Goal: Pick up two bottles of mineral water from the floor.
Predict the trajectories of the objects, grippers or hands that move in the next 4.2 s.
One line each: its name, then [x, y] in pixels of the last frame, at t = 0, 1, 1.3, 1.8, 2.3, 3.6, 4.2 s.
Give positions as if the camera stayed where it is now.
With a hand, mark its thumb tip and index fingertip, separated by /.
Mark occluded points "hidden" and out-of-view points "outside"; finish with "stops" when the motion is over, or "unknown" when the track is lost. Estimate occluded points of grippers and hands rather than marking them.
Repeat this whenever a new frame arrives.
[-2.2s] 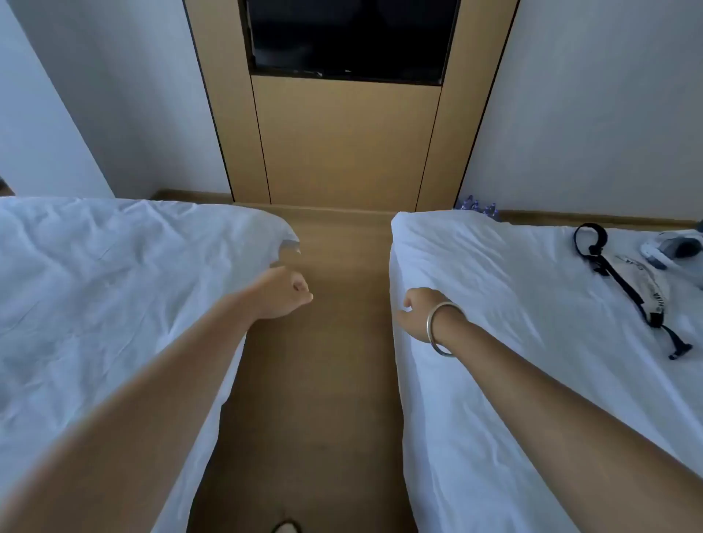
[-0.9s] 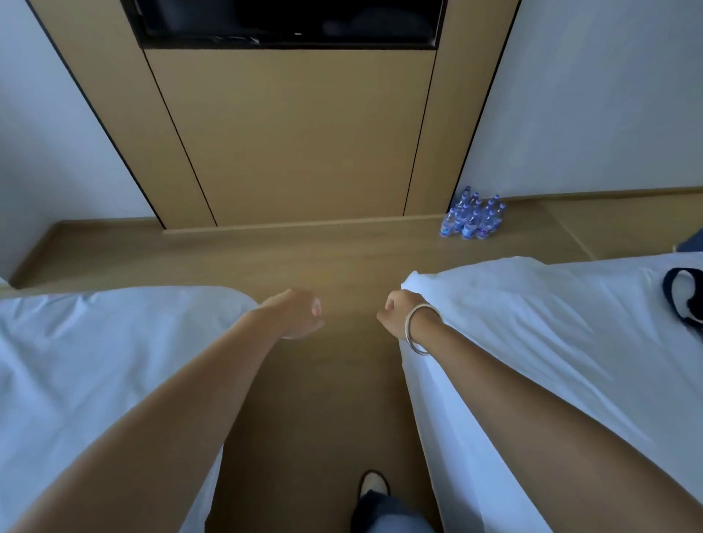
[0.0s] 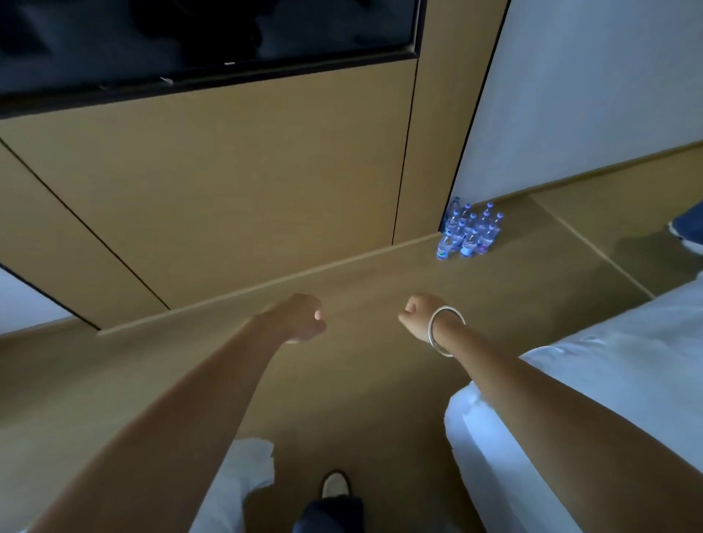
small water bottle with purple cap: [444, 248] [444, 248] [444, 248] [444, 248] [444, 248] [447, 246] [438, 234]
left hand: [321, 318]/[318, 317] [408, 199]/[404, 204] [435, 182]/[431, 187] [452, 159]/[449, 164] [456, 178]/[454, 179] [454, 247]/[446, 241] [448, 230]/[437, 230]
right hand: [407, 314]/[411, 322] [470, 209]/[473, 210] [494, 193]/[498, 191] [497, 167]/[499, 165] [484, 180]/[484, 187] [463, 240]/[476, 238] [460, 231]/[466, 230]

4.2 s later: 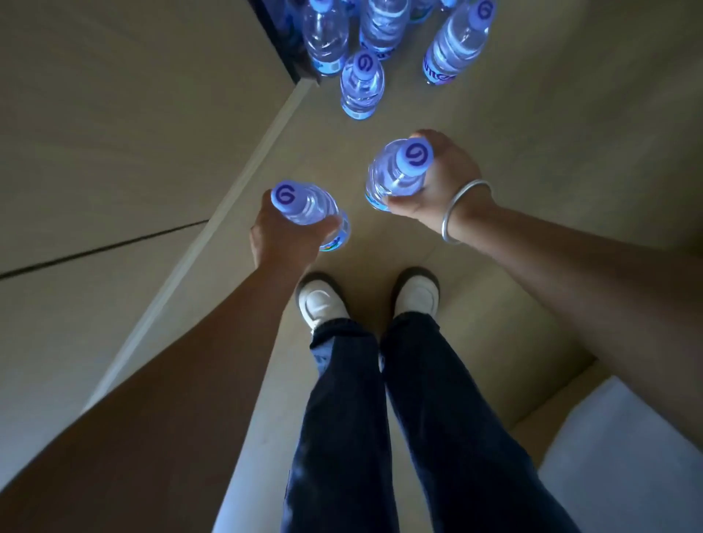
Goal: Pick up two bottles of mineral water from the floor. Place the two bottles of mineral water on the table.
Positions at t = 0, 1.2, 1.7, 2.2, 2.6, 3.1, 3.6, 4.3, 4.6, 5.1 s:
small water bottle with purple cap: [312, 213] hidden hidden hidden hidden outside outside outside outside outside
small water bottle with purple cap: [395, 174] hidden hidden hidden hidden outside outside outside outside outside

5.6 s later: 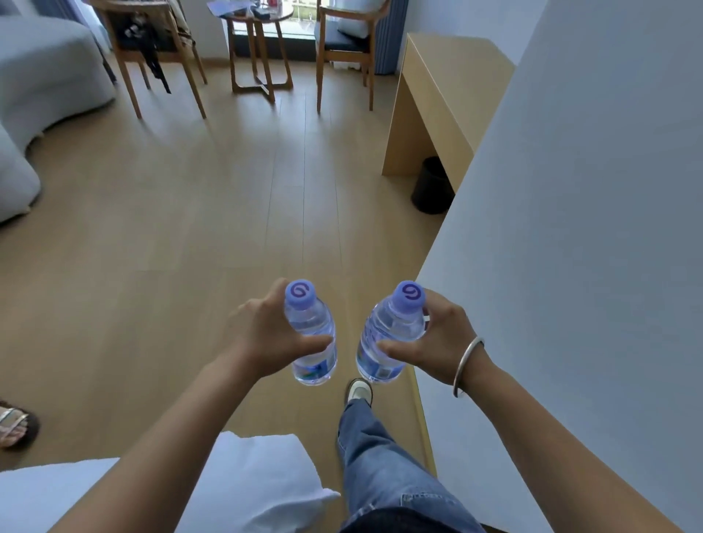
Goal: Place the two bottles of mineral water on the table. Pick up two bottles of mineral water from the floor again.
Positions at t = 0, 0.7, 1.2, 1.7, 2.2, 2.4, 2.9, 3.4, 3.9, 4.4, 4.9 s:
small water bottle with purple cap: [310, 333] [331, 152] [325, 86] [359, 62] [422, 40] [437, 44] [461, 43] [490, 45] [501, 46] [497, 55] [497, 55]
small water bottle with purple cap: [391, 333] [379, 151] [364, 83] [389, 53] [447, 27] [457, 34] [472, 32] [495, 28] [506, 32] [505, 38] [505, 38]
left hand: [326, 336]/[301, 294] [343, 131]/[329, 121] [328, 67]/[320, 56] [362, 42]/[362, 34] [427, 23]/[429, 10] [440, 25]/[443, 15] [463, 20]/[470, 16] [491, 22]/[498, 19] [501, 23]/[509, 19] [478, 47]/[478, 49] [458, 56]/[465, 65]
right hand: [377, 339]/[388, 307] [370, 146]/[379, 133] [356, 77]/[366, 69] [383, 46]/[392, 42] [439, 25]/[450, 14] [450, 29]/[462, 23] [467, 25]/[479, 23] [491, 25]/[502, 16] [501, 27]/[514, 20] [500, 34]/[516, 38] [457, 62]/[464, 70]

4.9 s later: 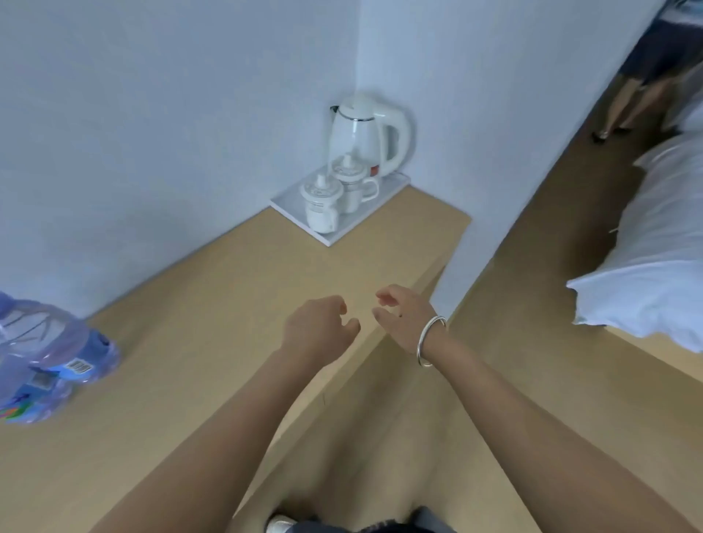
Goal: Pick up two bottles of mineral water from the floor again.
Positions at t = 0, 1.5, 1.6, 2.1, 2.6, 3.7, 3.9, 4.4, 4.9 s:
left hand: [354, 313]/[345, 304] [619, 213]/[615, 215] [625, 209]/[622, 210] [664, 168]/[658, 170] [664, 131]/[659, 134] [668, 88]/[666, 90] [681, 84]/[681, 84] [674, 75]/[674, 74] [653, 53]/[652, 53]
right hand: [372, 306]/[372, 291] [658, 237]/[653, 240] [663, 234]/[657, 237] outside/[702, 197] [691, 154]/[686, 155] [677, 109]/[672, 112] [698, 101]/[695, 103] [694, 87]/[691, 90] [673, 65]/[670, 67]

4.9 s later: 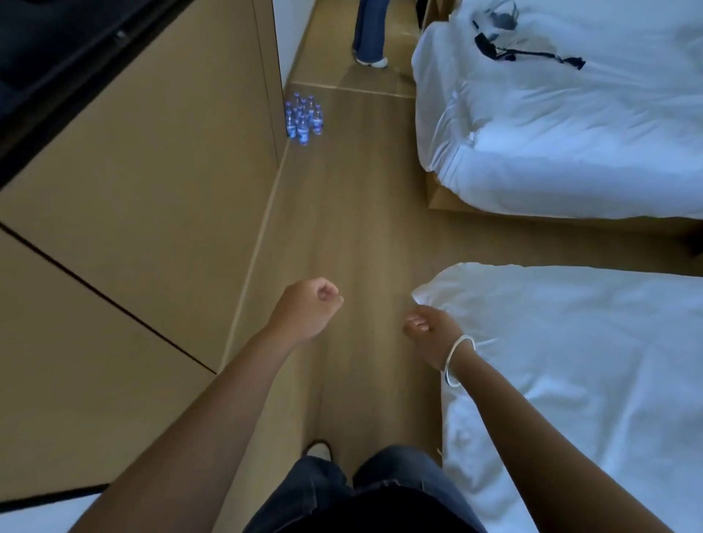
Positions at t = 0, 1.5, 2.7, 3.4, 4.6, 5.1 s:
small water bottle with purple cap: [303, 132] [303, 132] [303, 132] [303, 132] [302, 131] [304, 107]
small water bottle with purple cap: [317, 122] [317, 122] [317, 122] [317, 122] [317, 120] [321, 104]
left hand: [339, 297]/[338, 297] [338, 68]/[338, 68] [329, 27]/[328, 31] [306, 59]/[302, 65] [309, 127]/[300, 126] [310, 101]/[301, 101]
right hand: [406, 324]/[402, 320] [369, 84]/[367, 88] [354, 29]/[352, 34] [323, 51]/[324, 48] [316, 118]/[315, 115] [321, 98]/[318, 98]

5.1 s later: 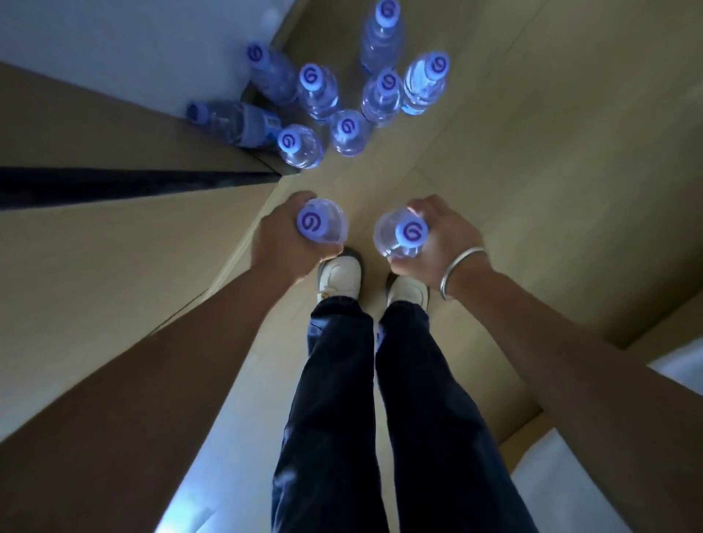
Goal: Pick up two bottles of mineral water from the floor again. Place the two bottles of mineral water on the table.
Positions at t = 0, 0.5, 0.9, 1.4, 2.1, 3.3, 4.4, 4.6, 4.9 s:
small water bottle with purple cap: [321, 223] hidden hidden hidden hidden outside outside outside outside
small water bottle with purple cap: [400, 234] [335, 470] hidden hidden hidden outside outside outside outside
right hand: [392, 254]/[404, 206] outside/[286, 429] unknown

